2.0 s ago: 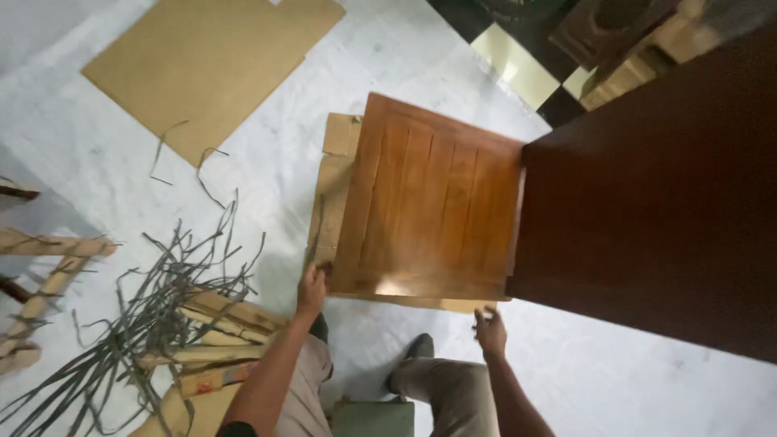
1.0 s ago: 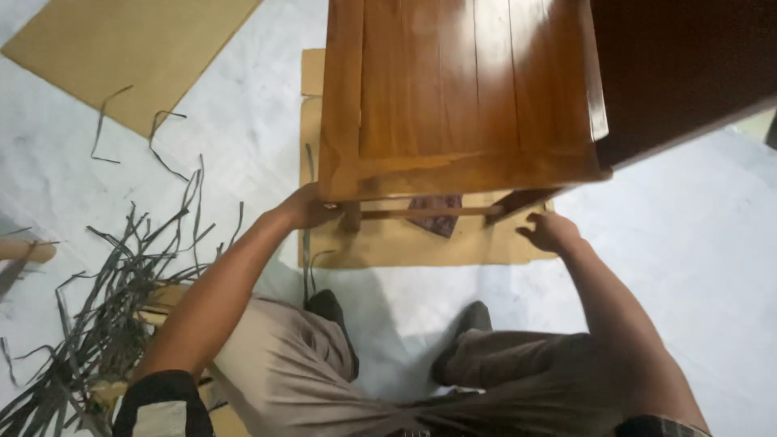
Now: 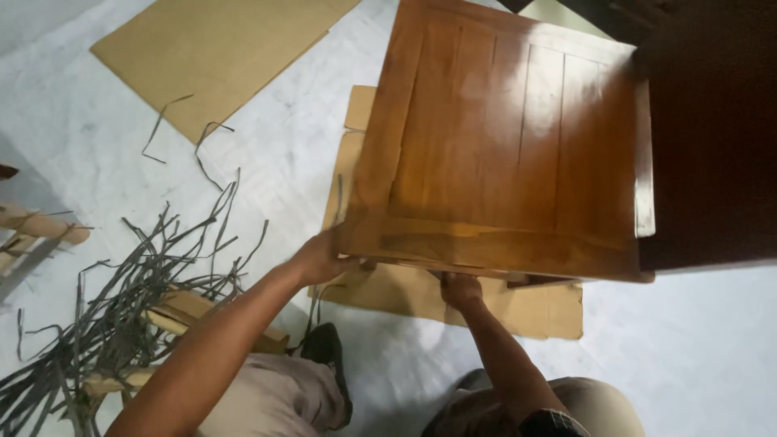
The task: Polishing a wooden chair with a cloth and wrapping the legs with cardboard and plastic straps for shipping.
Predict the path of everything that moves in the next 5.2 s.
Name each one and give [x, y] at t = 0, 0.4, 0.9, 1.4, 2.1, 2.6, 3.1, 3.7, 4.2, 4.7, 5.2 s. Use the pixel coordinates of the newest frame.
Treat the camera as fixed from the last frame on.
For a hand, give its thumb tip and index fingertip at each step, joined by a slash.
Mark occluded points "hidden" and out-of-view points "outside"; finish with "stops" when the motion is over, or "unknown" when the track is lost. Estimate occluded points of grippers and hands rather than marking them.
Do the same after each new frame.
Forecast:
wooden chair: [546, 152] [555, 147] [563, 161] [555, 157] [555, 155] [552, 157] [551, 159] [563, 175] [591, 192] [589, 192] [596, 195]
dark purple cloth: [443, 281] [433, 286] [489, 349] [528, 248] [475, 237] [436, 235] [557, 249] [656, 248] [497, 283] [604, 275] [642, 274]
left hand: [364, 260]/[359, 232] [357, 250]/[358, 213] [351, 185]/[366, 189] [357, 180]/[363, 177] [367, 186]/[361, 178] [382, 197]/[355, 190] [378, 190]/[360, 175] [440, 313]/[446, 272] [468, 300]/[460, 277] [453, 265]/[449, 251] [459, 287]/[448, 258]
right hand: [446, 284]/[451, 286] [434, 299]/[444, 281] [529, 325]/[499, 312] [513, 258]/[547, 200] [447, 256]/[471, 206] [405, 263]/[438, 199] [514, 251]/[541, 216] [637, 252]/[642, 241] [457, 327]/[454, 271] [537, 280]/[562, 242] [566, 280]/[595, 241]

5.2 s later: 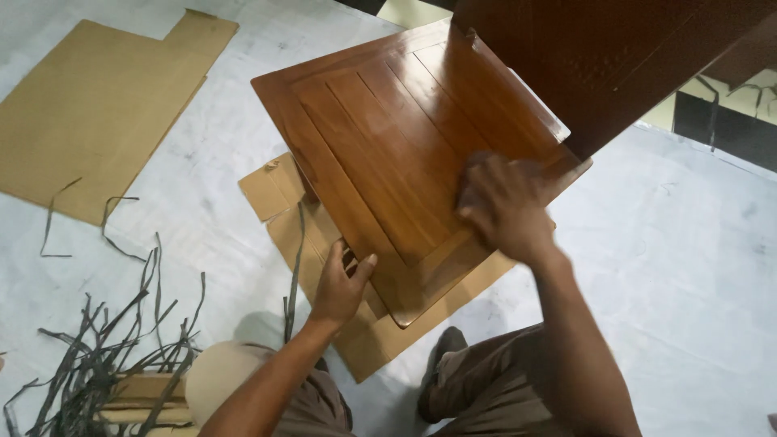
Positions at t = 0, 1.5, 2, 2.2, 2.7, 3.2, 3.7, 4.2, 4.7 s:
wooden chair: [455, 134] [448, 145] [454, 143] [452, 139] [460, 131] [461, 136] [460, 136] [437, 126] [442, 138]
dark purple cloth: [489, 185] [357, 198] [443, 193] [416, 247] [471, 233] [480, 231] [510, 197] [534, 144] [550, 147]
left hand: [379, 257]/[362, 236] [334, 241]/[369, 240] [395, 271]/[338, 233] [384, 253]/[342, 206] [387, 155]/[388, 130] [311, 61]/[292, 78] [298, 62]/[285, 79] [283, 125]/[262, 137] [305, 178]/[274, 188]
right hand: [465, 213]/[473, 171] [339, 242]/[331, 193] [417, 228]/[429, 181] [395, 303]/[391, 245] [433, 254]/[461, 220] [451, 253]/[463, 225] [487, 223]/[492, 194] [519, 167]/[517, 140] [531, 174]/[535, 142]

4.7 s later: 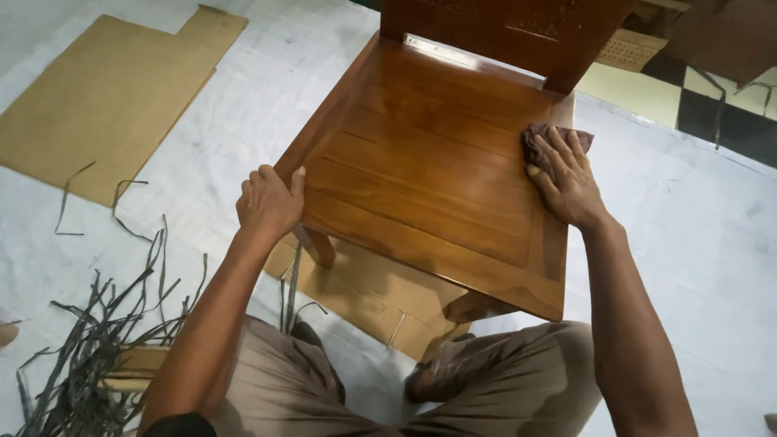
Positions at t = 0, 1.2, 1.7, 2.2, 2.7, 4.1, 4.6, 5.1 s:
wooden chair: [443, 134] [453, 149] [446, 158] [451, 146] [458, 145] [442, 147] stops
dark purple cloth: [552, 146] [419, 234] [317, 204] [498, 215] [436, 237] [374, 165] [318, 184] [348, 164]
left hand: [302, 171]/[271, 180] [294, 195]/[283, 173] [260, 187]/[267, 175] [357, 232]/[352, 197] [403, 263]/[398, 217] [314, 216]/[301, 185] [299, 217]/[287, 186] [333, 227]/[318, 189]
right hand: [532, 172]/[537, 140] [395, 287]/[392, 230] [274, 260]/[275, 198] [461, 240]/[483, 199] [402, 284]/[411, 228] [357, 200]/[352, 157] [312, 224]/[297, 183] [328, 207]/[327, 163]

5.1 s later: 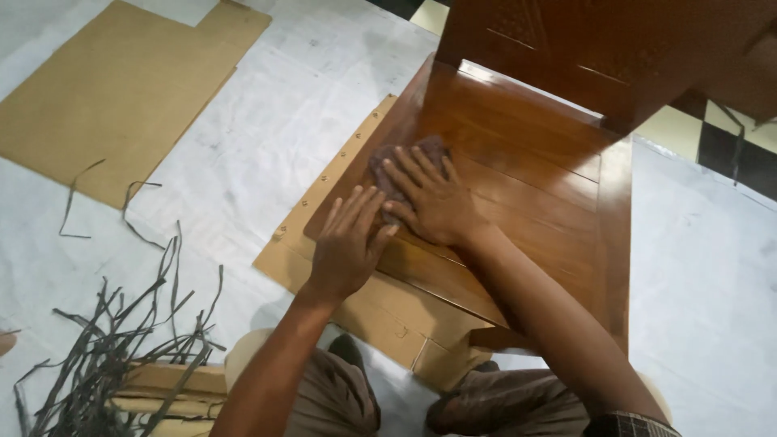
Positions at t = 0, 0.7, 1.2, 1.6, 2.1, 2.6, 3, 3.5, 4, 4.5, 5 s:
wooden chair: [504, 164] [497, 159] [496, 157] [496, 145] [502, 148] [506, 162] [511, 174] [505, 162] [502, 163] [504, 152] [511, 164]
dark purple cloth: [408, 170] [534, 226] [490, 204] [492, 167] [471, 189] [536, 218] [600, 190] [562, 146] [505, 115] [449, 113] [416, 139]
left hand: [397, 228]/[382, 191] [423, 244]/[415, 214] [432, 219]/[437, 187] [432, 219]/[436, 187] [442, 225]/[431, 184] [433, 230]/[433, 193] [430, 215]/[437, 193] [425, 178]/[424, 153] [424, 176]/[419, 148] [422, 193]/[418, 160] [423, 180]/[412, 137]
right hand: [386, 209]/[386, 167] [510, 252]/[516, 208] [468, 236]/[472, 193] [464, 190]/[475, 152] [445, 221]/[446, 176] [511, 250]/[518, 204] [567, 199]/[583, 169] [533, 150]/[552, 127] [474, 126]/[490, 100] [426, 142]/[430, 103] [396, 162]/[393, 131]

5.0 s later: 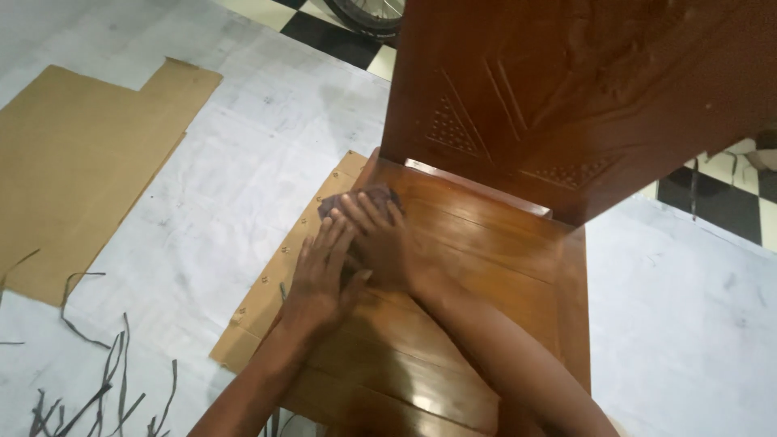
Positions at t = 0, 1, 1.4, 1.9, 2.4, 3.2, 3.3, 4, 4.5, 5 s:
wooden chair: [461, 249] [459, 252] [470, 235] [475, 194] [484, 178] [479, 166] stops
dark purple cloth: [361, 216] [546, 294] [554, 279] [568, 236] [665, 173] [577, 142] [547, 158] [505, 136] [473, 96] [411, 95]
left hand: [369, 272]/[352, 227] [374, 287]/[370, 252] [468, 264]/[465, 233] [496, 237]/[496, 213] [502, 247]/[497, 218] [502, 245]/[501, 215] [502, 243]/[499, 216] [501, 246]/[499, 217] [506, 244]/[500, 217] [500, 248]/[495, 215]
right hand: [342, 241]/[334, 211] [506, 315]/[530, 273] [502, 304]/[540, 255] [547, 245]/[560, 223] [593, 201]/[663, 161] [537, 164]/[550, 131] [518, 185]/[516, 154] [479, 171]/[473, 140] [452, 134]/[442, 104] [410, 132]/[381, 99]

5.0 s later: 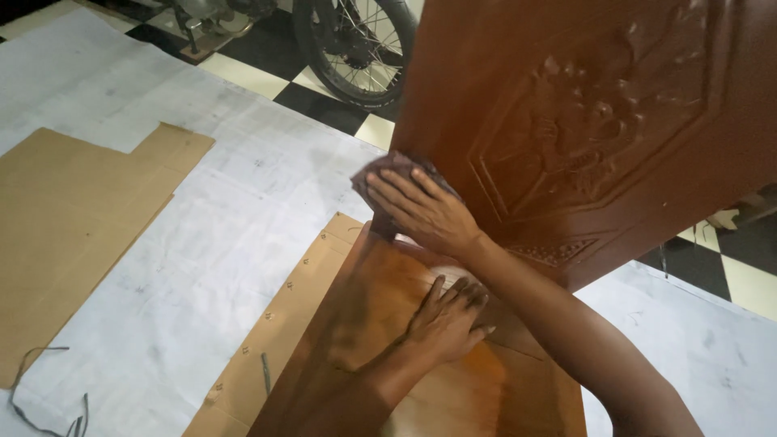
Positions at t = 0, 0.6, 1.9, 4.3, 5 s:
dark purple cloth: [398, 185] [531, 169] [707, 137] hidden [497, 167]
left hand: [489, 328]/[482, 292] [481, 316]/[470, 263] [480, 314]/[473, 271] [485, 317]/[475, 278] [489, 314]/[480, 277]
right hand: [397, 216]/[370, 189] [484, 200]/[498, 161] [607, 154]/[681, 114] unknown

